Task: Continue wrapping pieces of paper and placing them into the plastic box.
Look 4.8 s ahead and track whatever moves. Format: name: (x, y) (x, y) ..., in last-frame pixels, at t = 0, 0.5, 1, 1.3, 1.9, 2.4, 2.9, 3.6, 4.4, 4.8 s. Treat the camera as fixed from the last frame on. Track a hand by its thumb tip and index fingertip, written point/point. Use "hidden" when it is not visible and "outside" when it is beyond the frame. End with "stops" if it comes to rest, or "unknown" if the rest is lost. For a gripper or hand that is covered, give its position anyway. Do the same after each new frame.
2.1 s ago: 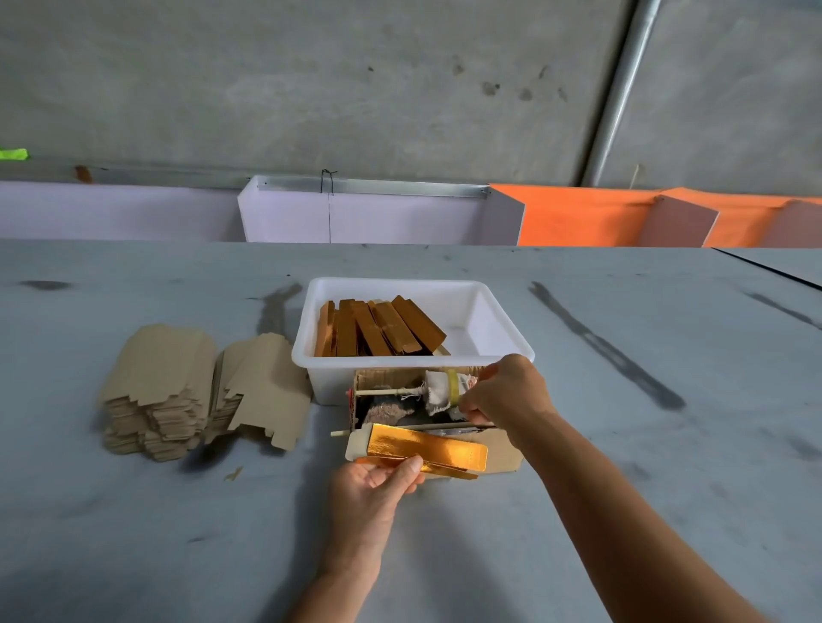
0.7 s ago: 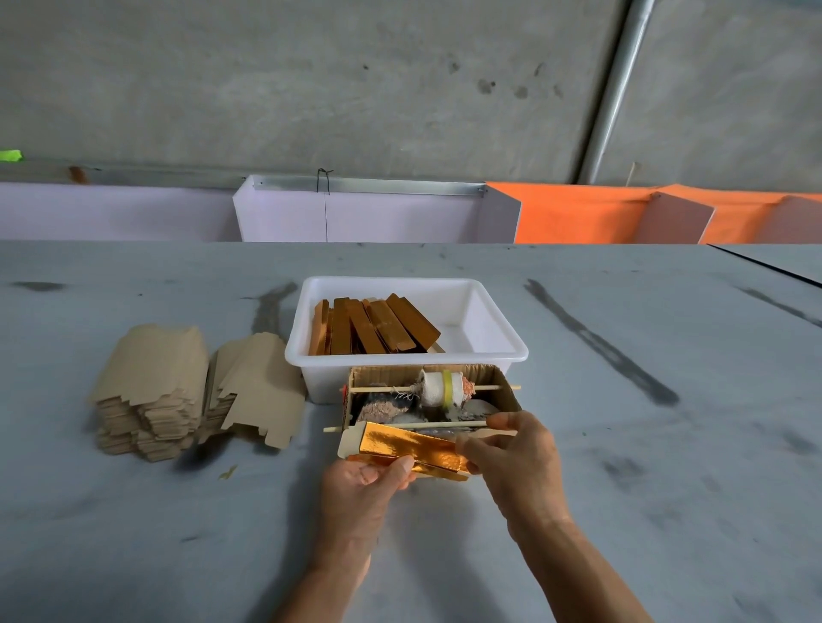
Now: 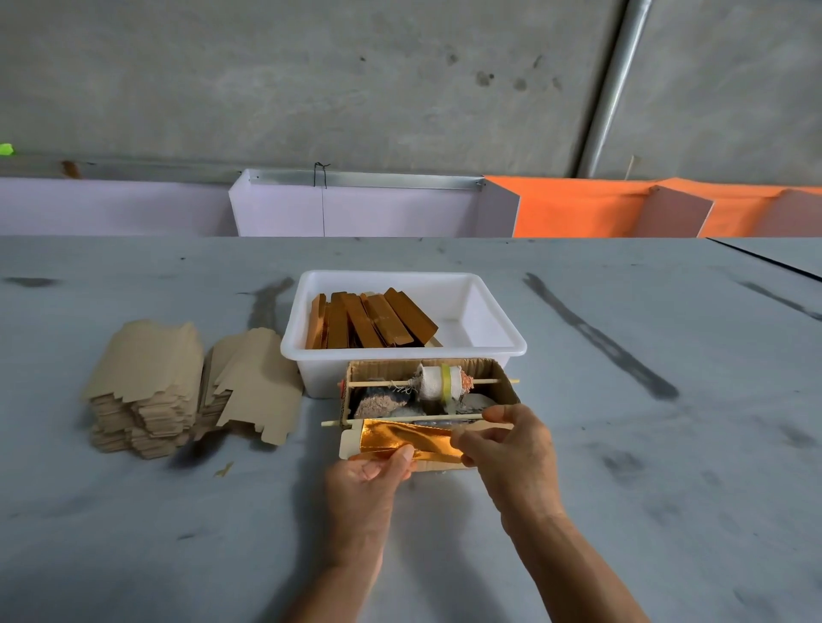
gold foil paper sleeve: (411, 441) (410, 440) (399, 458) (398, 471) (397, 474) (398, 480) (390, 499) (400, 492) (403, 494) (406, 496)
left hand: (412, 444)/(409, 455) (409, 445)/(408, 454) (402, 466)/(402, 466) (406, 476)/(412, 477) (404, 477)/(417, 472) (411, 484)/(404, 475) (409, 486)/(381, 480) (412, 473)/(385, 484) (413, 478)/(390, 476) (418, 481)/(397, 481)
right hand: (451, 428)/(478, 412) (454, 436)/(480, 419) (435, 472)/(460, 463) (423, 492)/(432, 494) (413, 492)/(413, 484) (413, 492)/(409, 485) (414, 511)/(431, 490) (409, 510)/(437, 511) (413, 520)/(440, 515) (413, 524)/(426, 521)

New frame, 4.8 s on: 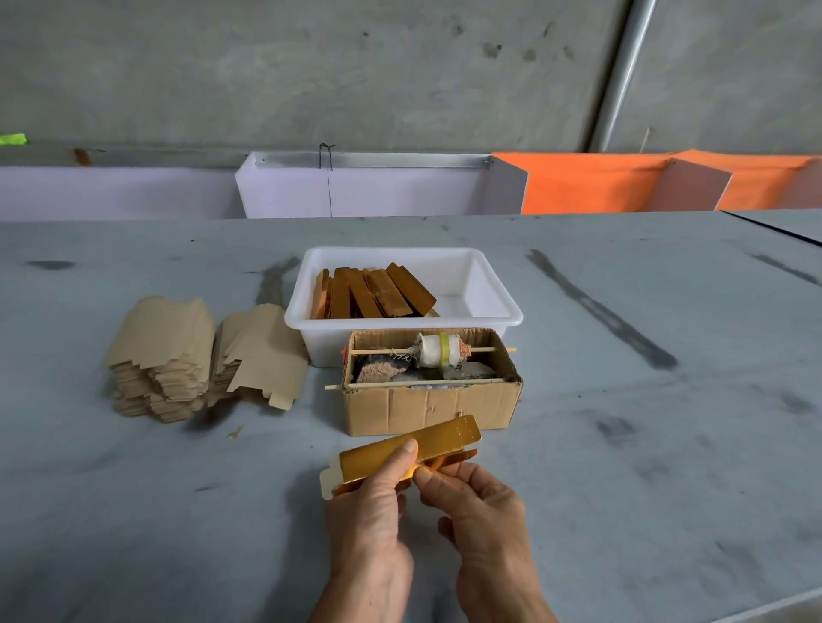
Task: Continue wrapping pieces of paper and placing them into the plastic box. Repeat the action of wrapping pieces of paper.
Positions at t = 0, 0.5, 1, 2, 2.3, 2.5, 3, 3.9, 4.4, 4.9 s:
gold foil paper sleeve: (402, 452) (409, 453) (415, 451) (421, 442) (426, 418) (402, 362) (408, 263) (433, 307) (433, 310) hidden
left hand: (414, 439)/(395, 441) (420, 443)/(405, 447) (412, 463)/(402, 461) (405, 452)/(397, 457) (391, 442)/(383, 434) (380, 397)/(375, 391) (368, 295)/(380, 303) (369, 298)/(374, 294) stops
right hand: (408, 476)/(420, 474) (416, 473)/(429, 481) (424, 467)/(434, 474) (441, 437)/(445, 457) (453, 404)/(453, 423) (412, 368)/(411, 383) (423, 284)/(422, 274) (453, 303)/(443, 308) (417, 307)/(425, 305) (428, 288)/(430, 292)

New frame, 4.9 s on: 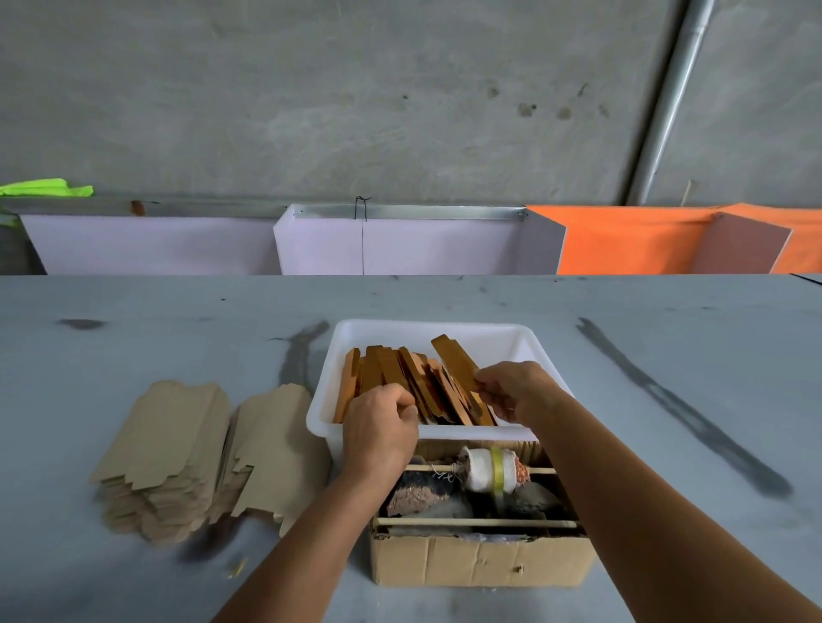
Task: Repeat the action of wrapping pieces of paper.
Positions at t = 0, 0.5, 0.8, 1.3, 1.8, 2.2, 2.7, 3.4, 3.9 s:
gold foil paper sleeve: (462, 376) (394, 354) (401, 367) (437, 399) (488, 459) (502, 469) (501, 483) (480, 499) (486, 508)
left hand: (410, 393)/(414, 393) (403, 362)/(408, 362) (392, 372)/(403, 357) (418, 394)/(421, 395) (468, 418)/(478, 431) (478, 449)/(473, 428) (498, 475)/(486, 445) (475, 498)/(472, 470) (481, 506)/(486, 475)
right hand: (473, 379)/(475, 385) (413, 391)/(405, 392) (445, 347)/(442, 355) (455, 393)/(457, 408) (487, 448)/(485, 460) (507, 480)/(494, 487) (518, 496)/(494, 494) (501, 499)/(489, 504) (497, 522)/(497, 529)

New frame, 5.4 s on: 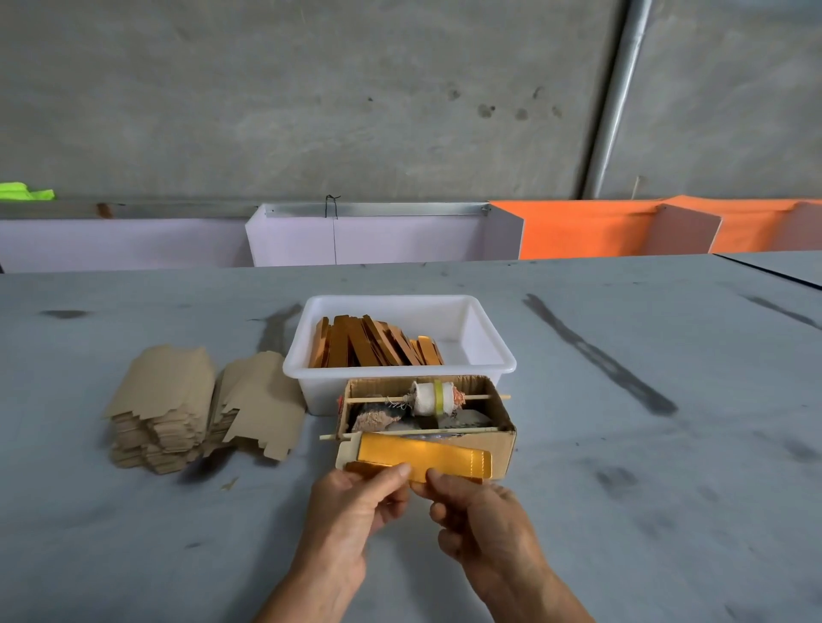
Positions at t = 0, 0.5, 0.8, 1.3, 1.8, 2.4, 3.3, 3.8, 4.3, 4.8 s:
gold foil paper sleeve: (419, 459) (403, 455) (404, 454) (409, 456) (415, 457) (414, 453) (404, 455) stops
left hand: (408, 472)/(404, 478) (393, 465)/(391, 473) (394, 461)/(390, 465) (400, 464)/(394, 466) (405, 461)/(400, 463) (406, 456)/(401, 454) (408, 459)/(400, 462) (408, 460)/(404, 463) (409, 462)/(411, 458) (411, 466)/(414, 459)
right hand: (422, 483)/(424, 480) (465, 400)/(457, 404) (442, 412)/(457, 402) (446, 412)/(458, 401) (437, 410)/(451, 397) (443, 409)/(453, 390) (439, 454)/(448, 457) (444, 462)/(441, 456) (429, 485)/(439, 473) (416, 478)/(419, 468)

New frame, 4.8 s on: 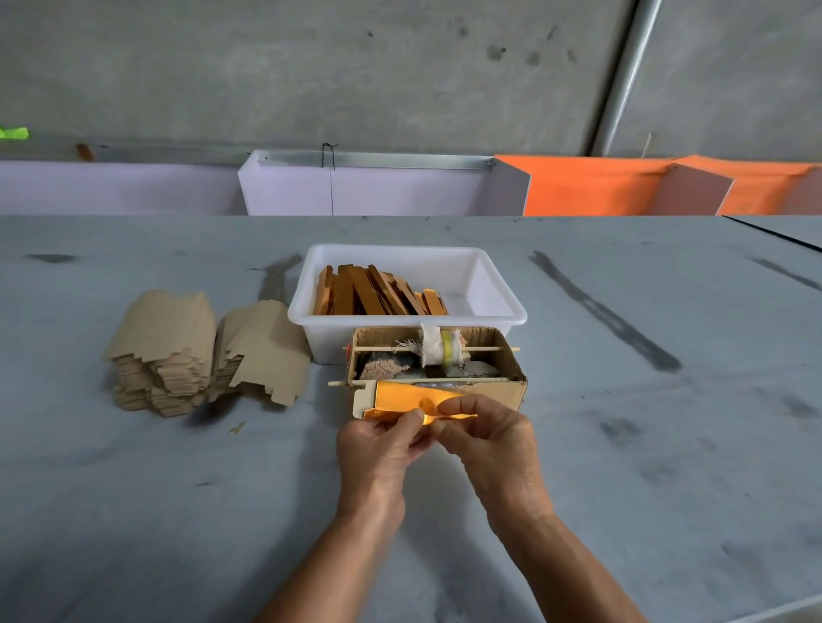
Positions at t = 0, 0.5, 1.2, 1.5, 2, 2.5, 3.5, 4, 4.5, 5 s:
gold foil paper sleeve: (420, 402) (423, 402) (406, 422) (402, 427) (415, 411) (432, 425) (446, 425) (447, 428) (436, 417) (447, 420)
left hand: (422, 413)/(425, 405) (421, 413)/(428, 410) (431, 419)/(409, 411) (419, 414)/(400, 416) (422, 395)/(404, 397) (440, 415)/(425, 418) (437, 420)/(425, 426) (434, 425)/(419, 433) (421, 414)/(407, 417) (427, 425)/(411, 423)
right hand: (428, 424)/(432, 413) (422, 425)/(427, 409) (413, 447)/(423, 416) (415, 448)/(442, 399) (424, 434)/(470, 401) (434, 451)/(453, 400) (451, 436)/(453, 435) (448, 434)/(463, 432) (458, 420)/(456, 419) (459, 401)/(464, 415)

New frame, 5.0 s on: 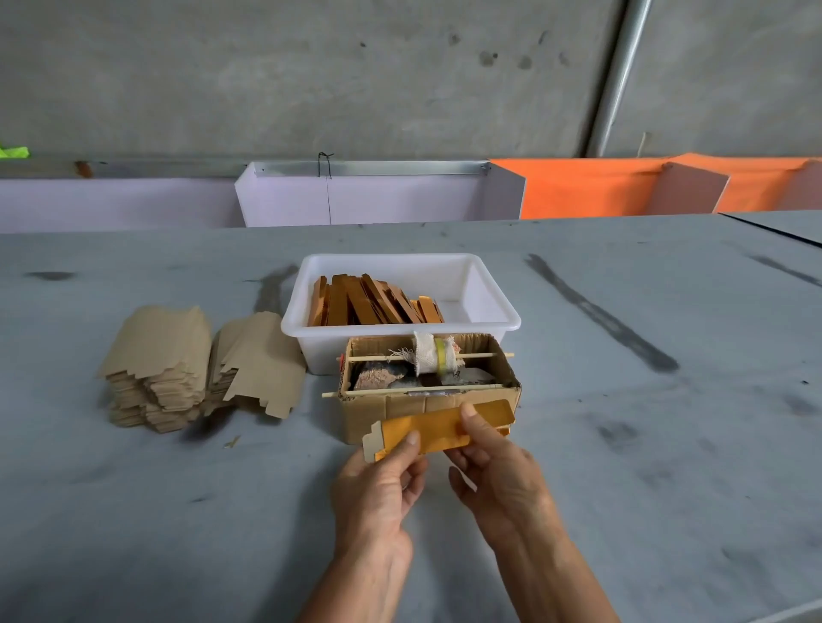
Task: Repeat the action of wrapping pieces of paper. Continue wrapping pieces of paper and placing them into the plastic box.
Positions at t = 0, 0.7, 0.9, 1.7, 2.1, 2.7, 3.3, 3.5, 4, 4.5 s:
gold foil paper sleeve: (441, 429) (428, 341) (443, 311) (437, 309) (430, 315) (423, 309) stops
gold and brown paper blank: (266, 362) (266, 362) (266, 362) (266, 362) (266, 362) (256, 354) (276, 358) (260, 348) (369, 401) (414, 446)
left hand: (420, 435)/(405, 433) (406, 364)/(402, 370) (413, 331)/(421, 336) (385, 312)/(388, 306) (383, 324)/(392, 316) (270, 412)/(276, 387) (222, 446)/(232, 420) (227, 423)/(228, 405) (315, 373)/(308, 359) (364, 461)/(363, 468)
right hand: (452, 410)/(457, 424) (431, 344)/(427, 358) (437, 321)/(434, 328) (450, 302)/(450, 304) (445, 296)/(433, 298) (253, 361)/(259, 359) (273, 394)/(266, 396) (284, 379)/(270, 367) (388, 375)/(388, 372) (461, 446)/(458, 451)

